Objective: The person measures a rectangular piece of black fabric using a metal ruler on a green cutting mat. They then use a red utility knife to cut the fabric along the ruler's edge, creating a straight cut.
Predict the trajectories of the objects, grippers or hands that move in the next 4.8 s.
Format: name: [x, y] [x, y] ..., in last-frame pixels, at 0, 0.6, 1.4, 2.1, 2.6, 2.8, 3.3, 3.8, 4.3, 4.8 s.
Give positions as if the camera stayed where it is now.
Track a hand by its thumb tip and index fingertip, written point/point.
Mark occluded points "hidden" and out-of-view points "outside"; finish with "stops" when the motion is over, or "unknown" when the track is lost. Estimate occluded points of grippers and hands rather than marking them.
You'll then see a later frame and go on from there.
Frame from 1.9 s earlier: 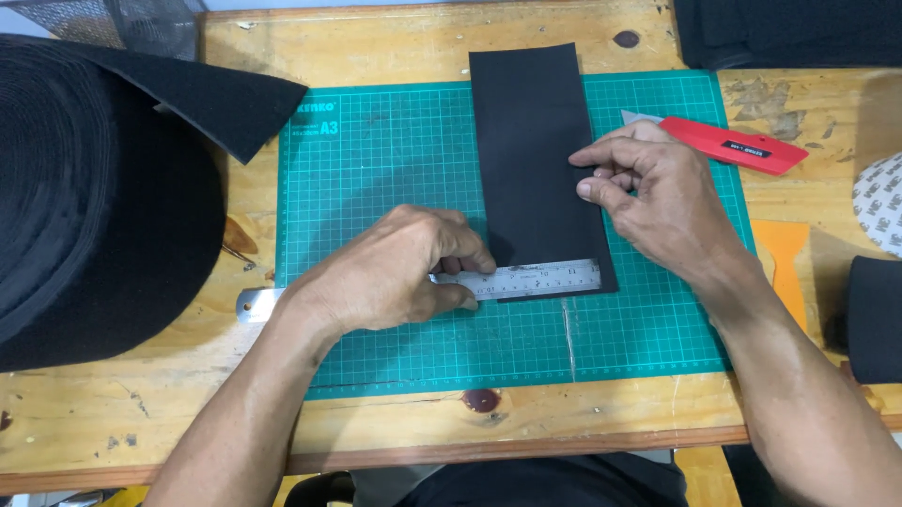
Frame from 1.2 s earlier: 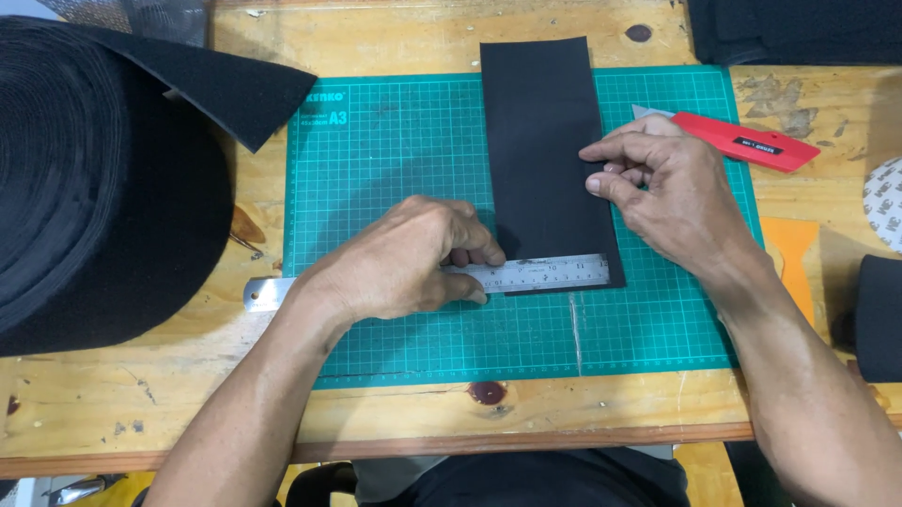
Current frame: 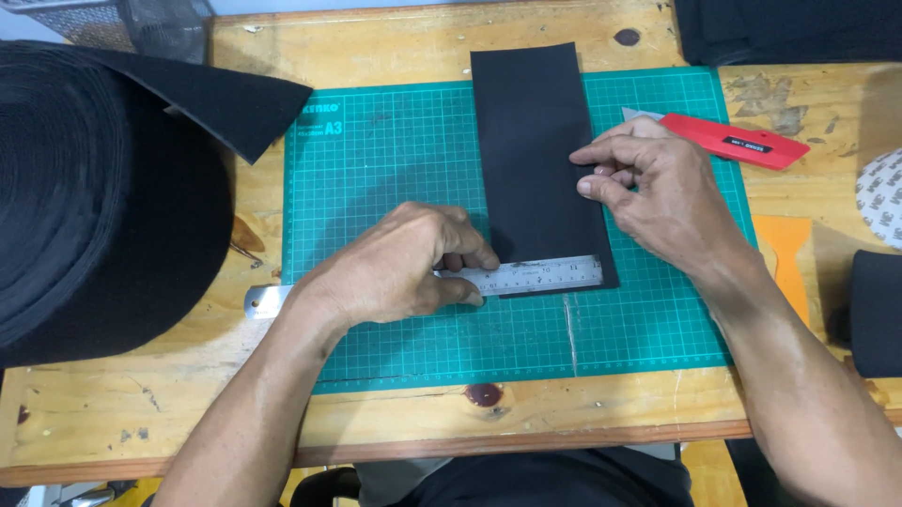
right hand: [582, 183]/[572, 162] [584, 183]/[571, 162] [583, 184]/[569, 163] [583, 184]/[571, 162] [583, 187]/[572, 159] [599, 196]/[588, 163] [613, 293]/[602, 275] [608, 296]/[599, 266] [629, 277]/[607, 260] [605, 289]/[598, 260]

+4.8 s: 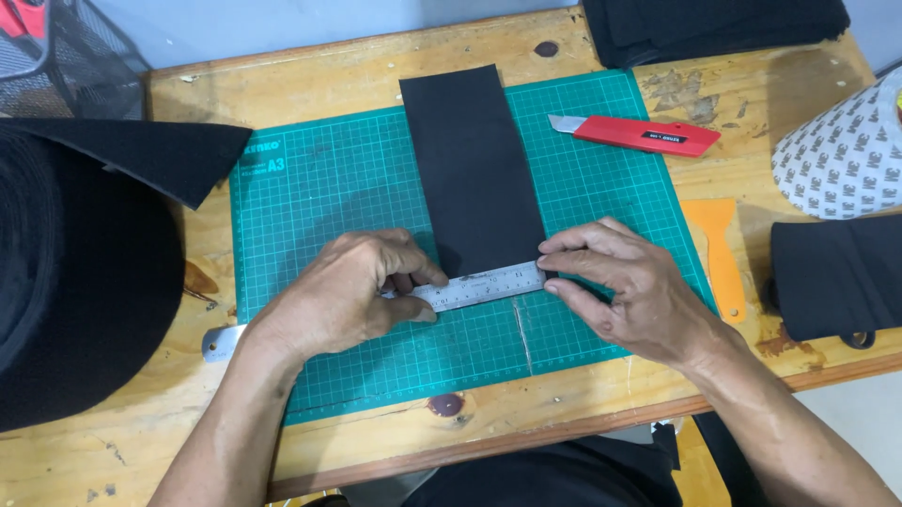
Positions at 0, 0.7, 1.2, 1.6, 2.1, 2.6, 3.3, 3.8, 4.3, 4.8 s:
left hand: [431, 316]/[445, 290] [430, 317]/[444, 289] [429, 318]/[443, 289] [429, 318]/[443, 290] [430, 317]/[444, 289] [430, 318]/[444, 290] [430, 318]/[444, 292] [430, 321]/[443, 292] [493, 286]/[515, 304] [494, 271]/[530, 270]

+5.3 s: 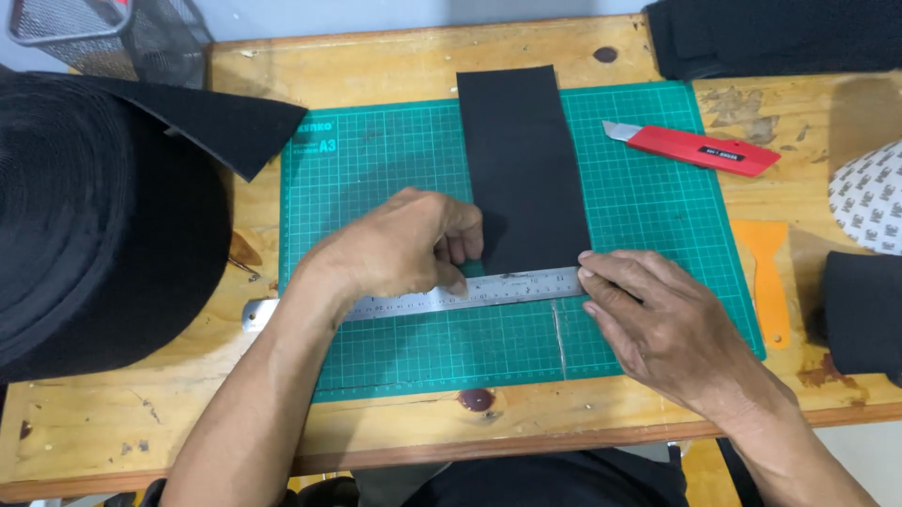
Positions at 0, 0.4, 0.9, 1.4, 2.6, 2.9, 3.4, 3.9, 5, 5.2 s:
left hand: [459, 292]/[468, 265] [460, 295]/[454, 270] [462, 296]/[454, 269] [461, 295]/[457, 267] [466, 309]/[462, 289] [467, 309]/[463, 287] [466, 311]/[464, 288] [466, 309]/[467, 288] [561, 291]/[567, 302] [570, 291]/[569, 301]
right hand: [585, 310]/[576, 275] [588, 310]/[576, 276] [586, 310]/[577, 276] [587, 310]/[577, 278] [591, 296]/[581, 277] [589, 297]/[581, 277] [590, 299]/[582, 279] [591, 298]/[579, 280] [682, 175]/[684, 117] [672, 162]/[650, 118]

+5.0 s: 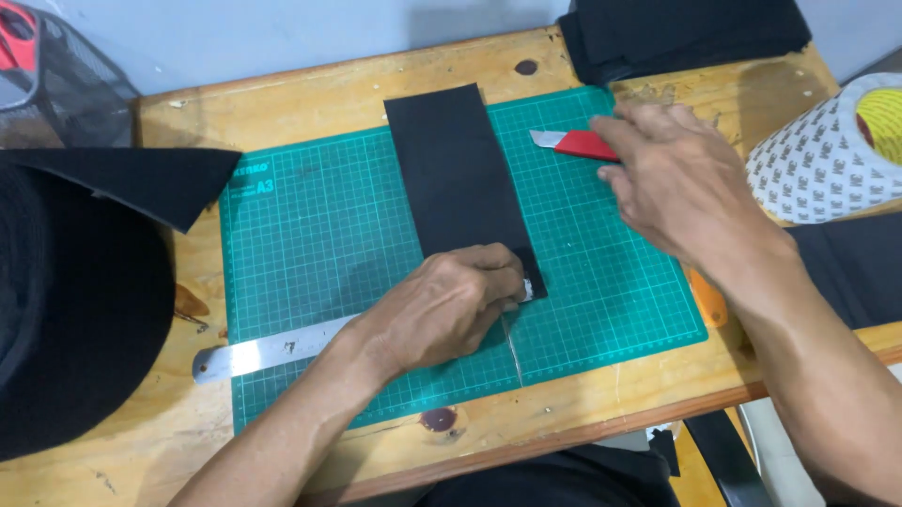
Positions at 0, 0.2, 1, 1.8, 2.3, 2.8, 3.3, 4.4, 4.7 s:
red utility knife: [599, 145] [602, 146] [597, 345] [576, 344] [567, 341] stops
right hand: [604, 172]/[597, 118] [597, 159]/[571, 120] [591, 356]/[569, 296] [574, 364]/[555, 291] [564, 372]/[551, 289] [557, 367]/[546, 286] [555, 370]/[547, 288] [579, 366]/[564, 286] [572, 367]/[557, 288]

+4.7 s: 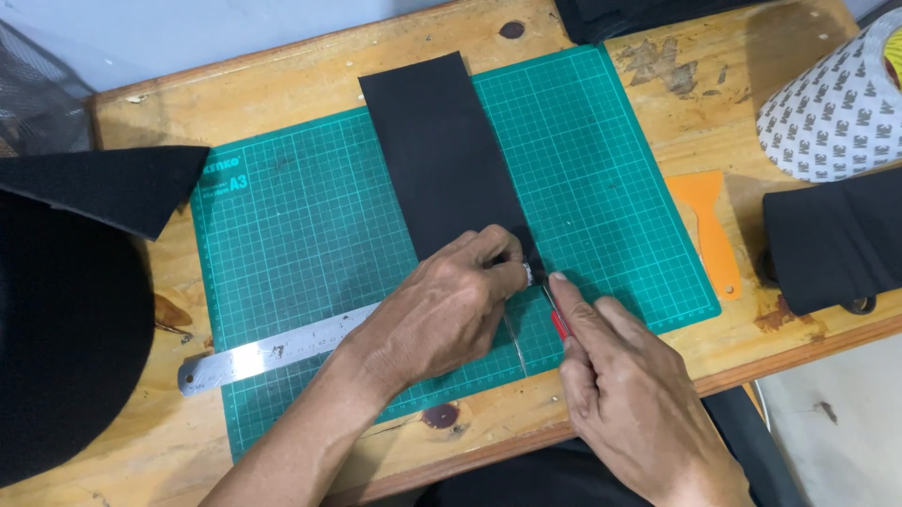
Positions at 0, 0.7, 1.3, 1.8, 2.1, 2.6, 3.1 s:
red utility knife: [568, 334] [569, 344] [637, 221] [664, 189] stops
left hand: [503, 279]/[519, 293] [499, 283]/[513, 298] [506, 282]/[523, 282] [508, 282]/[520, 288] [505, 282]/[525, 285] [506, 280]/[522, 287] [482, 264]/[485, 258]
right hand: [577, 356]/[556, 273] [556, 377]/[548, 285] [655, 231]/[625, 182] [561, 282]/[545, 270] [545, 282]/[539, 265] [539, 262]/[541, 260] [554, 277]/[541, 276]

